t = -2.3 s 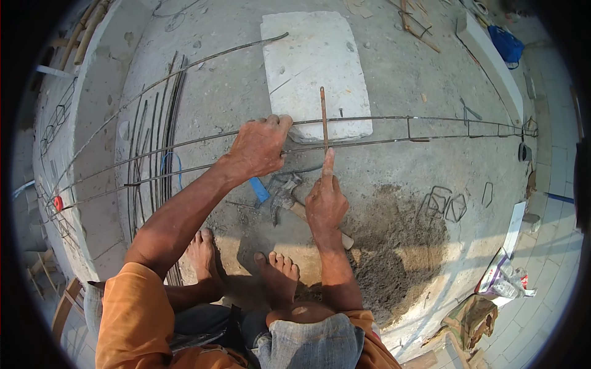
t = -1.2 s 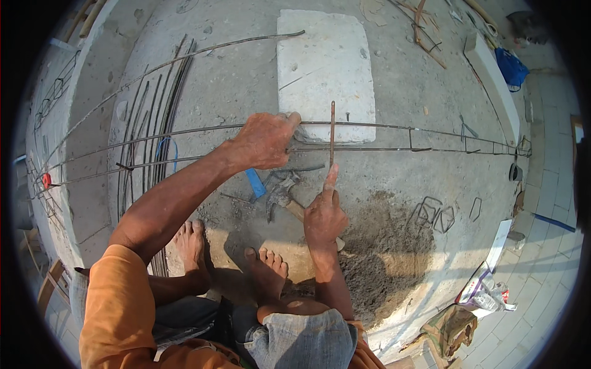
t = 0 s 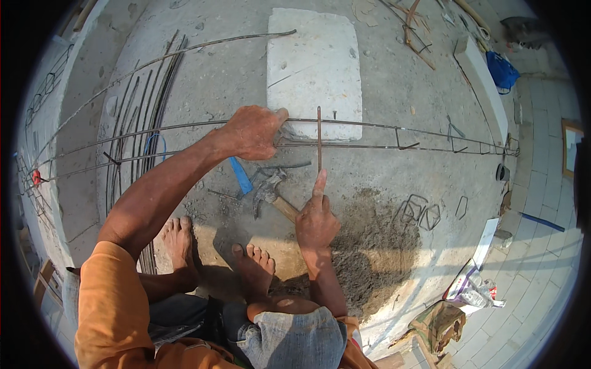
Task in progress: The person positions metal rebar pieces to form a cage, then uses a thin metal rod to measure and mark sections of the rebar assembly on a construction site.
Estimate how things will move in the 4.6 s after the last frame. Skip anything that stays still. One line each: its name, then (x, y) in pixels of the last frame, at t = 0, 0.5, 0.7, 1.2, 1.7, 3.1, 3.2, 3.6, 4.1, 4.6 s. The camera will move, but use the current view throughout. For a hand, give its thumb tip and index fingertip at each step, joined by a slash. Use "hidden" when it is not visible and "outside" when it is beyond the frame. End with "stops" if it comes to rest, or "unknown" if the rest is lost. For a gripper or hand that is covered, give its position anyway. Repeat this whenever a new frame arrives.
thin rusty hacksaw blade: (319, 140) (321, 139) (319, 111) (323, 112) (320, 139) (321, 119) (324, 134) (328, 98) (323, 132) (320, 127)
right hand: (314, 195)/(330, 165) (315, 192)/(328, 160) (317, 181)/(331, 145) (318, 181)/(331, 145) (316, 190)/(329, 155) (315, 187)/(330, 152) (316, 191)/(332, 155) (320, 177)/(334, 140) (316, 195)/(331, 159) (316, 188)/(331, 153)

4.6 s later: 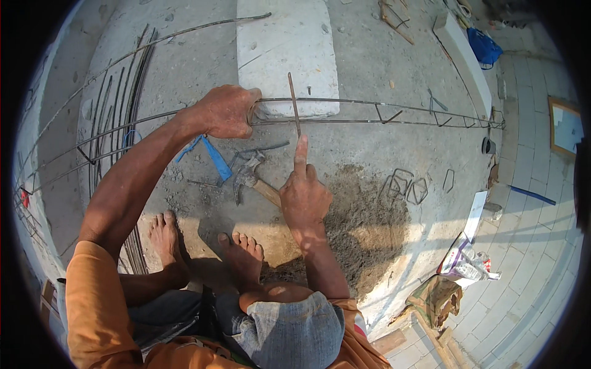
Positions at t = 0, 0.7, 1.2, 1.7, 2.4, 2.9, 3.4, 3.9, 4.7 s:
thin rusty hacksaw blade: (295, 105) (296, 113) (296, 106) (305, 79) (298, 73) (304, 103) (304, 94) (306, 57) (304, 93)
long rebar cage with stirrups: (253, 112) (253, 111) (252, 111) (262, 111) (258, 108) (256, 107) (253, 97) (259, 100) (248, 90)
left hand: (241, 128)/(249, 105) (239, 126)/(247, 101) (241, 127)/(249, 103) (244, 130)/(252, 106) (243, 127)/(252, 100) (242, 125)/(250, 99) (241, 120)/(249, 92) (244, 126)/(252, 97) (235, 115)/(244, 87)
right hand: (295, 168)/(308, 130) (292, 176)/(306, 136) (295, 168)/(308, 129) (299, 158)/(311, 117) (298, 153)/(311, 110) (298, 170)/(314, 130) (303, 160)/(319, 118) (305, 142)/(323, 97) (301, 175)/(318, 135)

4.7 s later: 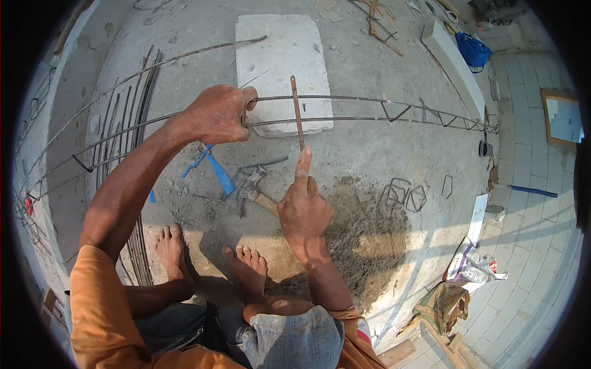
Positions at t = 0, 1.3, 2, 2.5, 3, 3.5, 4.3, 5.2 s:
thin rusty hacksaw blade: (297, 113) (300, 109) (296, 122) (301, 77) (297, 113) (300, 93) (298, 114) (282, 113)
long rebar cage with stirrups: (248, 112) (252, 116) (248, 118) (260, 120) (251, 129) (248, 111) (244, 125) (242, 128)
left hand: (237, 134)/(244, 109) (242, 132)/(249, 105) (238, 140)/(244, 113) (246, 142)/(252, 114) (238, 148)/(245, 120) (237, 139)/(243, 112) (236, 139)/(241, 112) (237, 144)/(238, 118)
right hand: (299, 188)/(312, 149) (303, 184)/(316, 142) (295, 193)/(306, 152) (304, 153)/(317, 107) (299, 184)/(308, 146) (300, 171)/(312, 127) (302, 177)/(311, 143) (286, 166)/(296, 135)

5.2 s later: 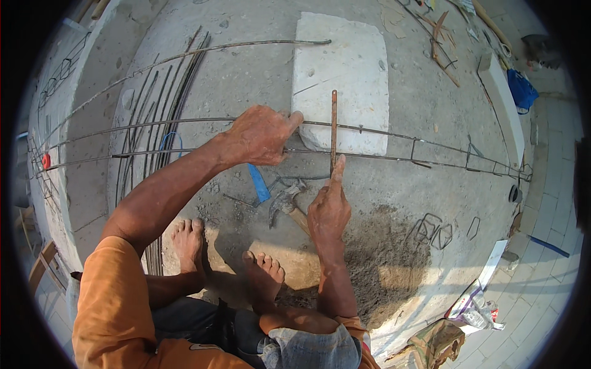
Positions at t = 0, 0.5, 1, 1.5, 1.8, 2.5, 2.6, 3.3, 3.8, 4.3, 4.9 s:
thin rusty hacksaw blade: (334, 127) (336, 127) (335, 126) (332, 126) (332, 124) (331, 112) (327, 115) (326, 121) (335, 113) (326, 111) (324, 108)
left hand: (279, 150)/(286, 123) (279, 152)/(285, 127) (281, 155)/(287, 127) (276, 160)/(288, 123) (301, 126)/(308, 119) (325, 128)/(316, 132) (321, 128)/(311, 133) (317, 127)/(310, 131) (323, 123)/(313, 126) (316, 127)/(308, 131) (317, 125)/(309, 127)
right hand: (327, 184)/(345, 155) (323, 189)/(343, 156) (321, 189)/(341, 155) (318, 190)/(341, 155) (316, 190)/(339, 154) (329, 176)/(346, 139) (319, 181)/(337, 142) (309, 188)/(330, 151) (308, 175)/(332, 140) stops

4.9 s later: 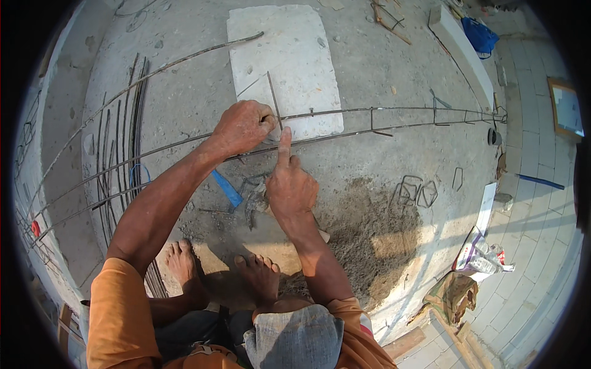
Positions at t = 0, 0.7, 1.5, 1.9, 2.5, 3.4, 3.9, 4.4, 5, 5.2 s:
thin rusty hacksaw blade: (275, 101) (281, 89) (278, 98) (277, 93) (281, 105) (280, 107) (280, 114) (279, 94) (280, 100) (277, 91)
right hand: (278, 169)/(289, 128) (283, 155)/(295, 114) (283, 164)/(294, 125) (284, 157)/(294, 119) (286, 175)/(295, 133) (283, 173)/(291, 136) (285, 184)/(292, 143) (285, 161)/(294, 123) (287, 169)/(296, 128) (284, 155)/(294, 117)

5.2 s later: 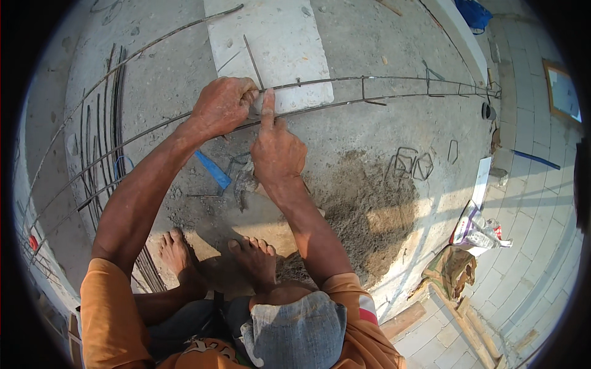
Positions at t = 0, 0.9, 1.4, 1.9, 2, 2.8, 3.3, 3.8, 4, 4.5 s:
thin rusty hacksaw blade: (254, 64) (257, 83) (256, 72) (257, 88) (253, 62) (257, 80) (261, 89) (255, 66) (258, 64) (263, 86)
right hand: (266, 131)/(274, 89) (266, 155)/(275, 111) (265, 141)/(274, 99) (268, 160)/(276, 117) (264, 128)/(274, 85) (265, 149)/(274, 107) (269, 163)/(275, 118) (267, 134)/(275, 92) (266, 134)/(275, 92) (269, 159)/(277, 115)

